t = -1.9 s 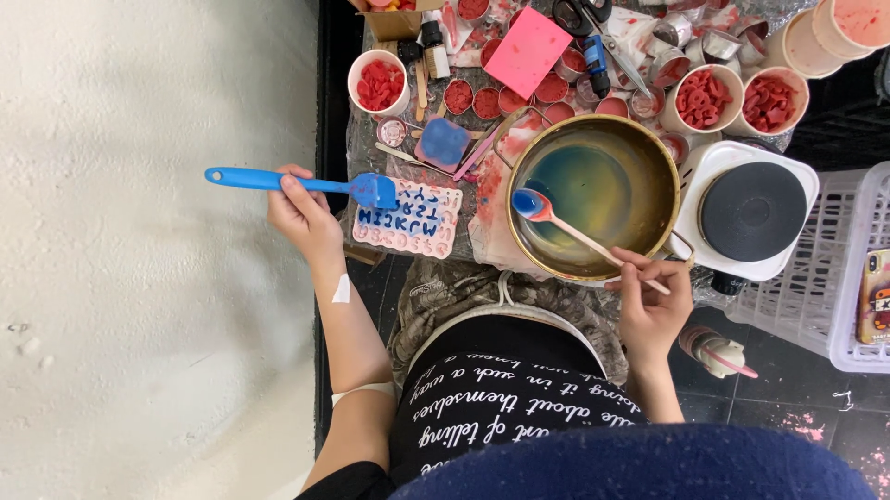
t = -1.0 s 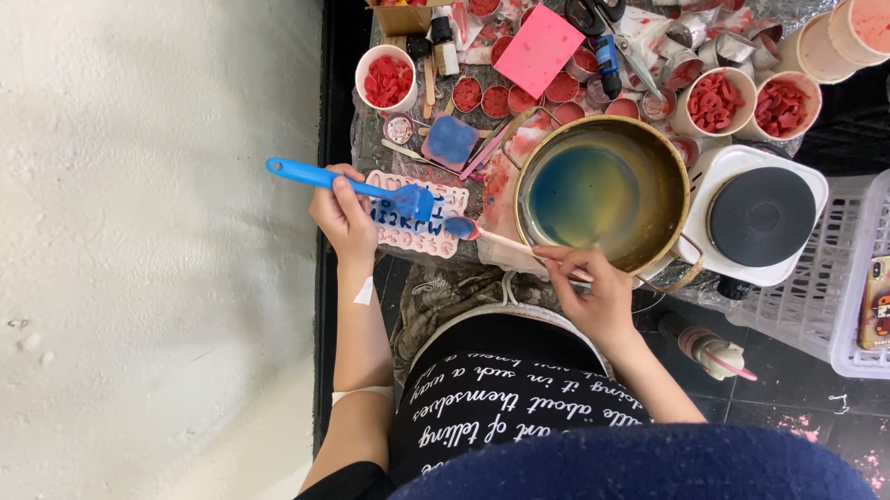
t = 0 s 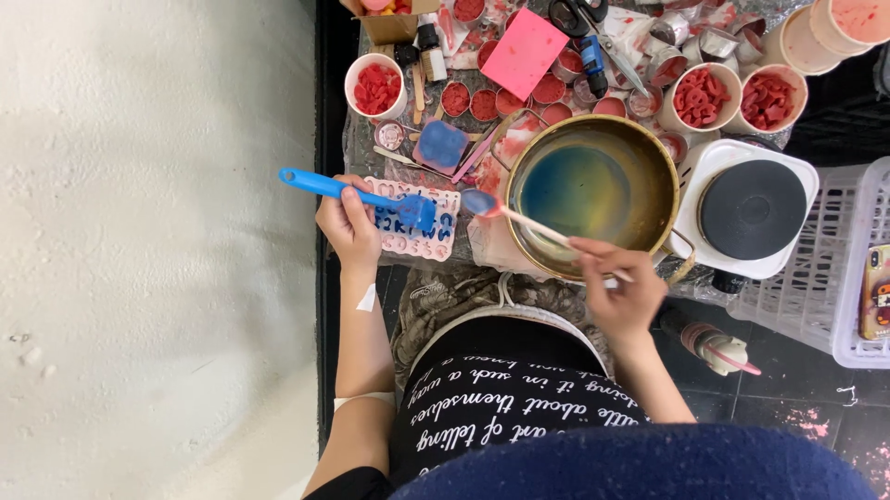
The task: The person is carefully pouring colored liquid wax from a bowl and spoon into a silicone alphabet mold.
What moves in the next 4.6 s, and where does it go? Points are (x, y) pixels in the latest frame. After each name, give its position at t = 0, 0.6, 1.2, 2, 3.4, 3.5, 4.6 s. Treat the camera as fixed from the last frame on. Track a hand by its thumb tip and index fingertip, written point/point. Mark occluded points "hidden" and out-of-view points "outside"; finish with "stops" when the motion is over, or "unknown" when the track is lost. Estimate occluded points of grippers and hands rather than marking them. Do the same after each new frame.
blue silicone spatula: (357, 194) (359, 192) (352, 190) (341, 194) (372, 197) (367, 197) (357, 164)
pink long-handled spoon: (542, 231) (585, 238) (571, 244) (506, 254) (525, 227) (526, 226) (554, 229)
left hand: (349, 186)/(368, 191) (349, 183)/(369, 186) (342, 180)/(360, 183) (331, 185)/(350, 186) (359, 188)/(379, 191) (355, 188)/(376, 191) (341, 152)/(362, 158)
right hand: (586, 255)/(599, 264) (617, 271)/(628, 286) (616, 269)/(630, 280) (538, 277)/(552, 282) (556, 253)/(567, 268) (559, 253)/(570, 267) (595, 259)/(604, 270)

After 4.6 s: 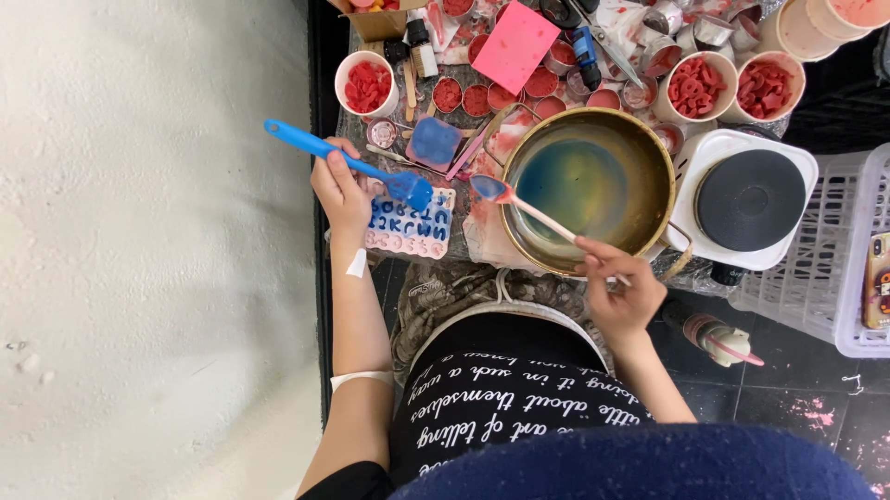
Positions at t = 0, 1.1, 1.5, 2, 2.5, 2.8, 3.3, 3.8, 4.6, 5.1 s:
blue silicone spatula: (349, 162) (347, 179) (308, 178) (284, 189) (291, 196) (295, 196) (318, 194) (320, 194) (335, 189) (358, 180)
pink long-handled spoon: (549, 224) (581, 239) (581, 237) (593, 234) (509, 223) (486, 221) (492, 219) (481, 216) (533, 215) (571, 225)
left hand: (333, 151)/(355, 156) (323, 172)/(346, 171) (287, 173)/(311, 173) (259, 187)/(286, 181) (269, 195)/(293, 188) (275, 193)/(300, 190) (296, 190)/(321, 188) (301, 190)/(326, 188) (317, 182)/(340, 182) (342, 173)/(360, 172)
right hand: (590, 253)/(600, 263) (617, 263)/(629, 275) (619, 261)/(631, 271) (636, 258)/(649, 265) (549, 238)/(560, 245) (516, 244)/(529, 248) (523, 240)/(536, 244) (510, 244)/(516, 247) (575, 241)/(587, 249) (615, 248)/(628, 259)

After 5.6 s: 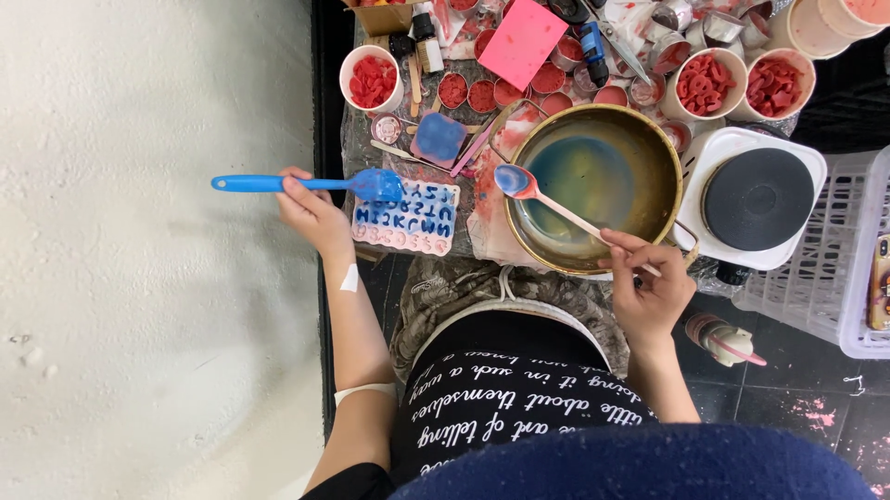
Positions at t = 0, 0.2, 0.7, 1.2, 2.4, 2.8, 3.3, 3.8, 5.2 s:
blue silicone spatula: (306, 183) (296, 185) (332, 183) (320, 182) (270, 199) (281, 200) (282, 203) (284, 203) (280, 193)
pink long-handled spoon: (577, 221) (588, 221) (615, 222) (617, 222) (587, 242) (554, 220) (468, 209) (460, 204) (609, 215)
left hand: (288, 177)/(308, 178) (275, 180)/(297, 180) (315, 178)/(334, 177) (308, 176)/(322, 174) (237, 203)/(264, 192) (251, 202)/(279, 192) (257, 202)/(283, 194) (261, 202)/(286, 195) (260, 189)/(283, 186)
right hand: (621, 246)/(634, 257) (632, 245)/(646, 256) (658, 250)/(673, 259) (659, 248)/(674, 257) (629, 264)/(641, 271) (605, 238)/(617, 243) (501, 225)/(513, 225) (488, 231)/(493, 230) (653, 245)/(667, 251)

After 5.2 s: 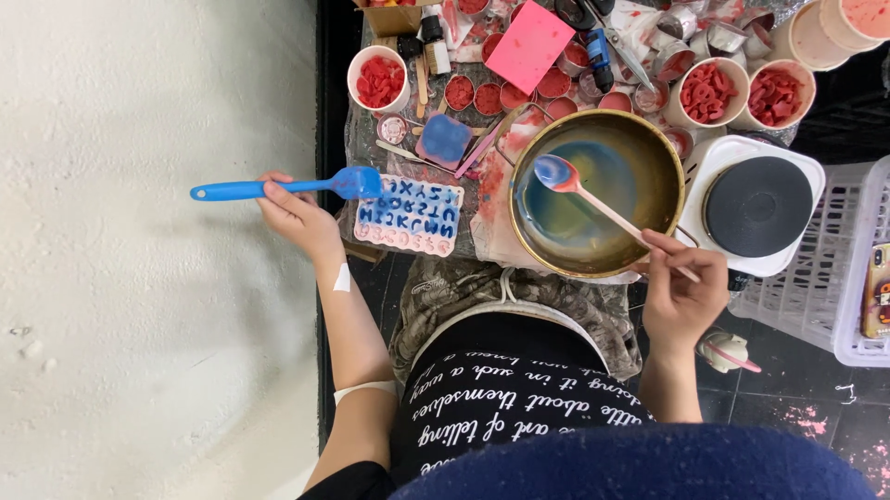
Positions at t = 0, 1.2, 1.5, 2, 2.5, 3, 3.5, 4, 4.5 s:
blue silicone spatula: (286, 187) (285, 191) (284, 193) (276, 205) (289, 203) (288, 204) (285, 206) (283, 202) (281, 199)
pink long-handled spoon: (616, 218) (586, 254) (583, 244) (468, 212) (448, 203) (443, 206) (436, 206) (435, 206) (477, 203)
left hand: (267, 184)/(290, 181) (252, 193)/(284, 184) (251, 196)/(284, 187) (245, 208)/(274, 198) (267, 203)/(290, 196) (268, 203)/(291, 196) (265, 204)/(288, 197) (265, 203)/(288, 194) (257, 198)/(282, 190)
right hand: (660, 249)/(674, 255) (632, 275)/(646, 285) (631, 270)/(649, 275) (510, 227)/(522, 227) (485, 230)/(488, 227) (478, 236)/(482, 231) (470, 239)/(470, 235) (473, 242)/(470, 239) (518, 230)/(531, 233)

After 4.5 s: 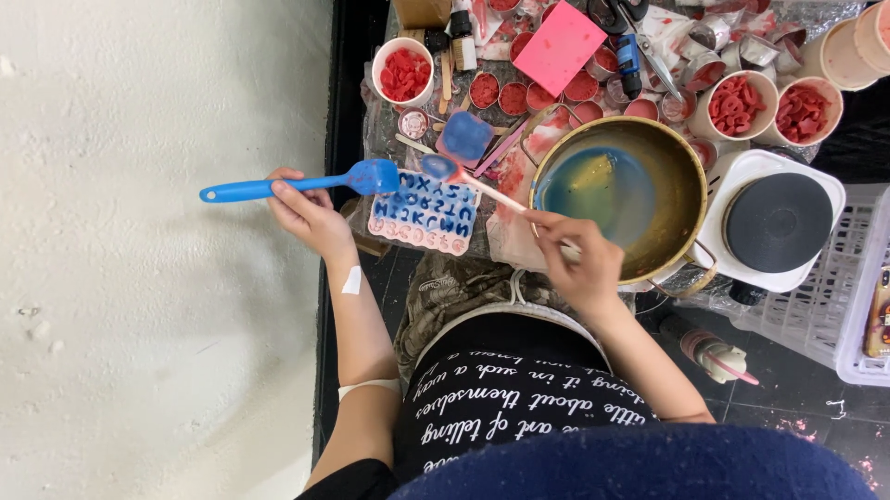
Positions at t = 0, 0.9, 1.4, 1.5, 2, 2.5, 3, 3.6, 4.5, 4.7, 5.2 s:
blue silicone spatula: (299, 185) (307, 171) (297, 177) (292, 183) (297, 183) (300, 182) (296, 185) (276, 202) stops
pink long-handled spoon: (501, 199) (565, 202) (572, 202) (575, 202) (645, 209) (612, 234) (615, 251) (485, 209) (443, 210) stops
left hand: (276, 182)/(300, 176) (294, 163)/(310, 166) (283, 172)/(301, 172) (277, 177)/(297, 176) (269, 183)/(294, 174) (273, 183)/(298, 173) (269, 186)/(294, 176) (249, 204)/(274, 195) stops
right hand: (540, 228)/(554, 231) (603, 233)/(619, 242) (609, 234)/(628, 242) (614, 233)/(631, 242) (664, 257)/(675, 268) (654, 268)/(662, 273) (663, 279)/(682, 282) (536, 234)/(545, 232) (486, 251)/(479, 241) stops

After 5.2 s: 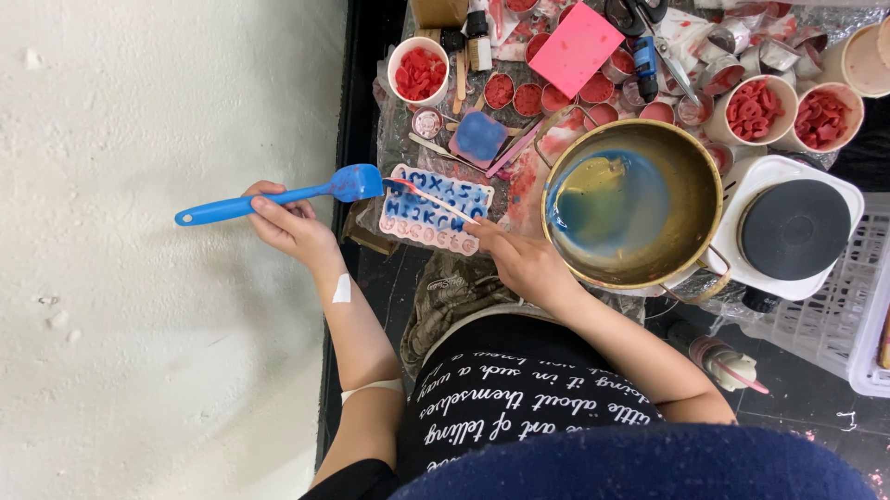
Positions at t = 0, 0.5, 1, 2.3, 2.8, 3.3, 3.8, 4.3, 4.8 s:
blue silicone spatula: (280, 199) (281, 198) (283, 197) (284, 200) (290, 194) (298, 187) (323, 183) (300, 185) (297, 184)
pink long-handled spoon: (448, 207) (448, 206) (449, 207) (449, 212) (452, 213) (480, 205) (500, 209) (508, 209) (509, 207)
left hand: (254, 201)/(281, 190) (255, 199)/(282, 190) (260, 197)/(286, 190) (261, 199)/(288, 192) (268, 193)/(295, 187) (280, 182)/(304, 178) (303, 177)/(326, 176) (282, 179)/(307, 179) (272, 182)/(297, 176)
right hand: (497, 247)/(479, 233) (497, 248)/(476, 232) (497, 247)/(476, 228) (500, 257)/(489, 253) (504, 255)/(493, 252) (533, 258)/(529, 255) (550, 257)/(549, 260) (557, 254)/(560, 258) (557, 252)/(560, 257)

